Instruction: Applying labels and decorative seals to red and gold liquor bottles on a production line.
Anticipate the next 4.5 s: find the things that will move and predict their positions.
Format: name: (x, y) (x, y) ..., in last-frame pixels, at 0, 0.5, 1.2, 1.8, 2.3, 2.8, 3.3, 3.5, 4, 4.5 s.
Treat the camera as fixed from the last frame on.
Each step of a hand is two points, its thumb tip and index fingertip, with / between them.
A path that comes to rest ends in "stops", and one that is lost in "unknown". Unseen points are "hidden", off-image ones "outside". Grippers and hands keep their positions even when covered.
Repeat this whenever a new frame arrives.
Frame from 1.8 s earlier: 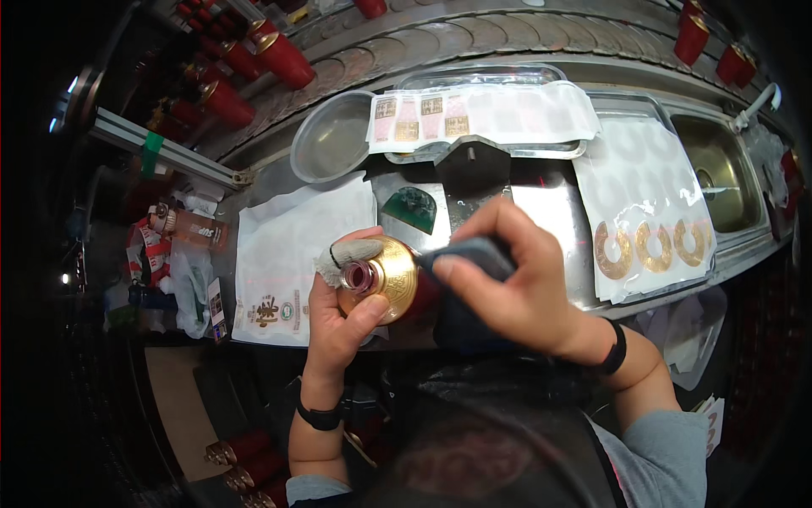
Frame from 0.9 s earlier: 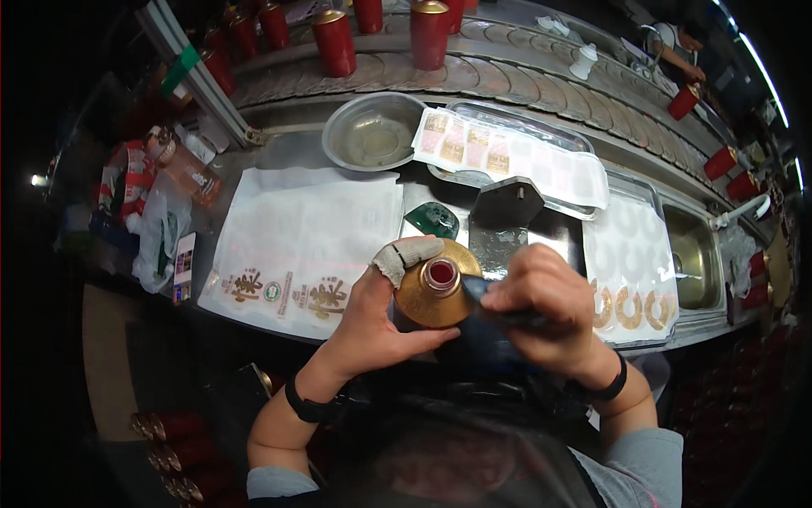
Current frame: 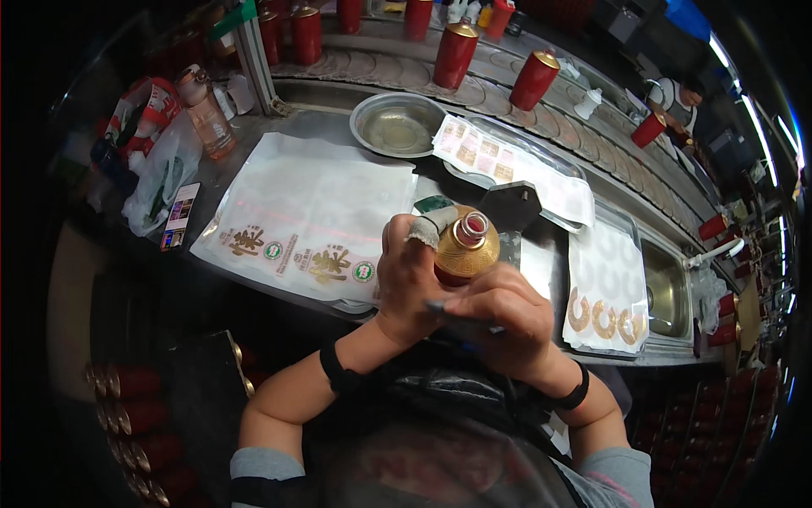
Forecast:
red liquor bottle with gold shoulder: (461, 253) (464, 256) (465, 253) (466, 255) (451, 256) (454, 260) (449, 256) (448, 259) (438, 259) (450, 258)
dark blue squeegee: (459, 317) (495, 276) (493, 273) (489, 277) (480, 281) (479, 294) (510, 256) (512, 238) (516, 246) (517, 256)
left hand: (479, 279)/(447, 215) (482, 281)/(453, 218) (482, 281)/(450, 220) (483, 285)/(454, 224) (471, 286)/(435, 224) (472, 282)/(441, 224) (466, 288)/(440, 214) (459, 300)/(448, 218) (445, 301)/(444, 224) (474, 300)/(441, 219)
right hand: (451, 319)/(457, 308) (473, 283)/(494, 271) (469, 282)/(491, 269) (465, 286)/(484, 269) (458, 290)/(476, 271) (464, 300)/(475, 284) (492, 249)/(505, 243) (492, 226)/(502, 222) (501, 229)/(512, 225) (505, 242)/(515, 237)

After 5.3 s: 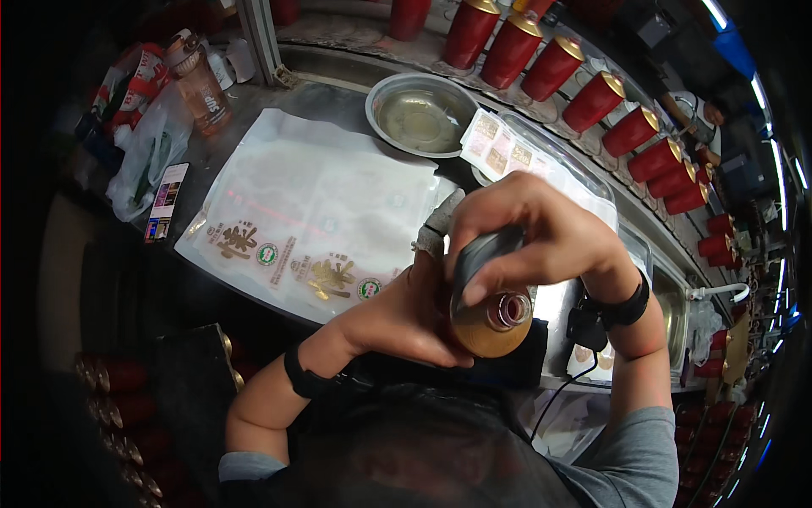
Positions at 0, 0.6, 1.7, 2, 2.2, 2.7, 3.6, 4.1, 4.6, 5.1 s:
red liquor bottle with gold shoulder: (482, 317) (469, 307) (462, 312) (468, 282) (532, 321) (527, 300) (528, 303) (534, 302) (530, 303) (528, 305)
dark blue squeegee: (480, 260) (539, 249) (529, 357) (552, 353) (569, 365) hidden hidden hidden hidden hidden
gold character decal with green emblem: (251, 246) (251, 246) (251, 246) (251, 246) (251, 246) (251, 246) (246, 250) (257, 233) (266, 203) (248, 169)
left hand: (468, 367)/(480, 260) (467, 356)/(481, 255) (492, 339)/(454, 267) (496, 307)/(453, 212) (577, 315)/(535, 236) (567, 275)/(522, 243) (231, 236)/(223, 189) (233, 211)/(213, 159) (260, 172)/(236, 130) (228, 128)/(223, 121)
right hand: (469, 295)/(456, 257) (518, 244)/(528, 232) (511, 351)/(535, 350) (546, 353)/(563, 316) (573, 333)/(568, 323) (538, 334)/(547, 296) (568, 313)/(568, 290) (568, 308)/(566, 290) (565, 310)/(562, 292) (561, 313)/(561, 293)

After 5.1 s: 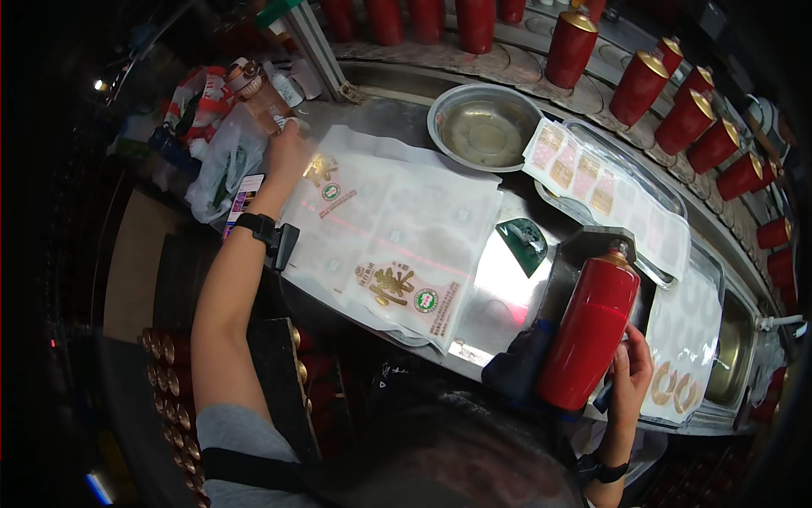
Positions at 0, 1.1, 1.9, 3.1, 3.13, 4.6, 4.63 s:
gold character decal with green emblem: (325, 179) (638, 423) (603, 329) stops
left hand: (304, 141)/(298, 135) (606, 370)/(646, 291) (600, 259)/(608, 220) (569, 383)/(610, 321) (569, 382)/(609, 321) (570, 373)/(607, 306) (569, 374)/(606, 306)
right hand: (621, 342)/(626, 320) (578, 401)/(615, 337) (573, 392)/(611, 336) (582, 382)/(610, 316) (583, 381)/(611, 315) (586, 372)/(619, 304) (586, 372)/(619, 304)

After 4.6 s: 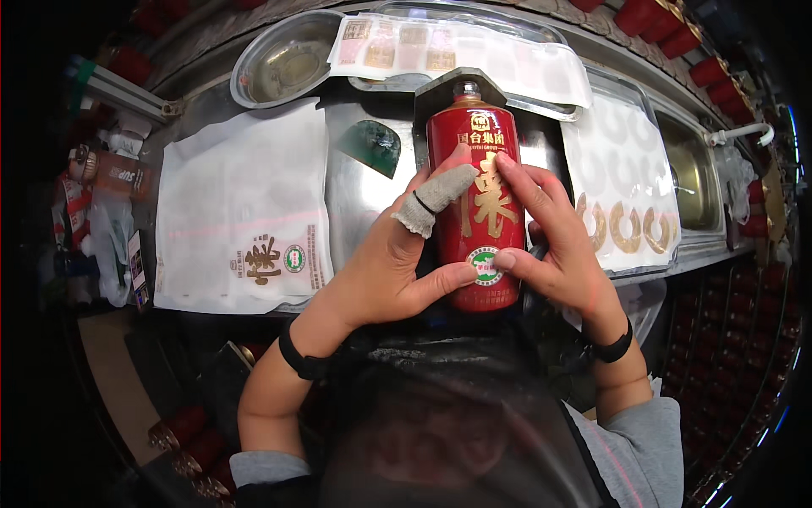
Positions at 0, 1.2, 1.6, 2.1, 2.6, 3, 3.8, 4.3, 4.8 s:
left hand: (475, 274)/(474, 172) (476, 275)/(473, 181) (472, 278)/(470, 181) (471, 281)/(468, 182) (469, 280)/(466, 180) (458, 284)/(413, 162) (445, 276)/(398, 174) (460, 296)/(431, 201) (459, 293)/(401, 187)
right hand: (496, 264)/(502, 163) (500, 272)/(504, 168) (501, 270)/(503, 168) (505, 274)/(504, 169) (501, 276)/(503, 169) (521, 284)/(531, 177) (521, 271)/(525, 188) (522, 273)/(521, 196) (516, 278)/(522, 195)

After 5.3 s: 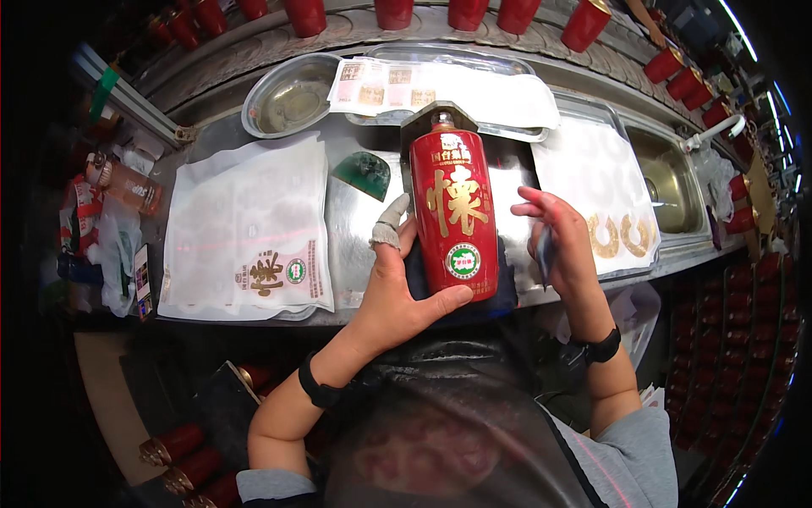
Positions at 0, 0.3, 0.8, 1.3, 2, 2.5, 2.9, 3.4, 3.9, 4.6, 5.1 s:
dark blue squeegee: (546, 254) (533, 219) (456, 89) (477, 131) (486, 206) (503, 272) (500, 274) (522, 226) (521, 201) (505, 119) (475, 186)
gold character decal with green emblem: (457, 212) (454, 208) (465, 213) (469, 212) (452, 207) (455, 206) (452, 207) (460, 212) (459, 210) (463, 209) (477, 214)
left hand: (467, 294)/(401, 197) (469, 297)/(404, 200) (473, 301)/(413, 201) (476, 296)/(416, 199) (430, 290)/(380, 213) (451, 284)/(397, 209) (452, 285)/(397, 208) (457, 292)/(439, 217) (452, 260)/(426, 192) (446, 283)/(400, 191) (448, 297)/(419, 209)
right hand: (531, 208)/(519, 191) (522, 224)/(535, 174) (454, 102)/(451, 74) (459, 125)/(459, 99) (472, 231)/(460, 215) (499, 266)/(519, 251) (500, 260)/(519, 252) (512, 202)/(527, 203) (516, 175)/(528, 173) (486, 117)/(493, 101) (475, 184)/(467, 167)

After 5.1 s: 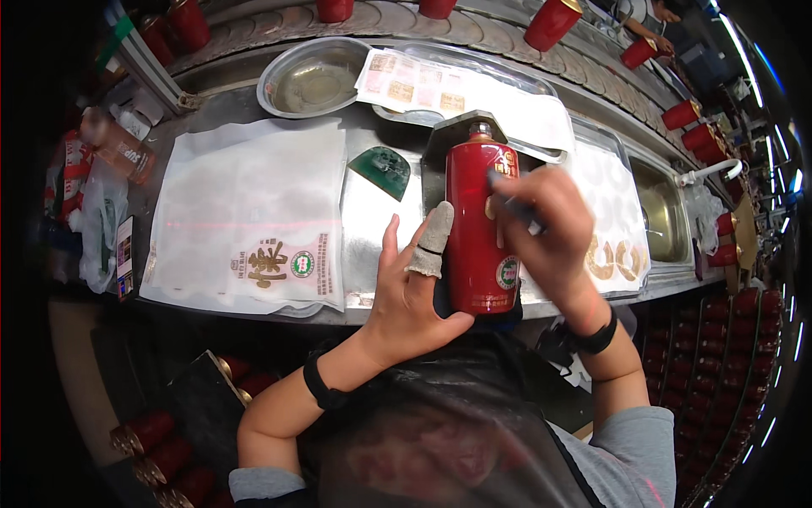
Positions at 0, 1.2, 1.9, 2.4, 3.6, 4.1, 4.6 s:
dark blue squeegee: (513, 203) (495, 345) (537, 190) (516, 201) (506, 313) (540, 293) (523, 222)
gold character decal with green emblem: (505, 229) (515, 227) (516, 239) (488, 225) (483, 226) (466, 221) (466, 221)
left hand: (463, 307)/(451, 217) (483, 308)/(477, 223) (473, 306)/(469, 224) (449, 309)/(437, 231) (482, 303)/(464, 201) (478, 302)/(450, 196) (477, 305)/(466, 205)
right hand: (511, 201)/(510, 184) (504, 340)/(508, 328) (524, 192)/(534, 183) (506, 207)/(515, 196) (510, 306)/(520, 308) (532, 286)/(542, 280) (525, 212)/(538, 211)

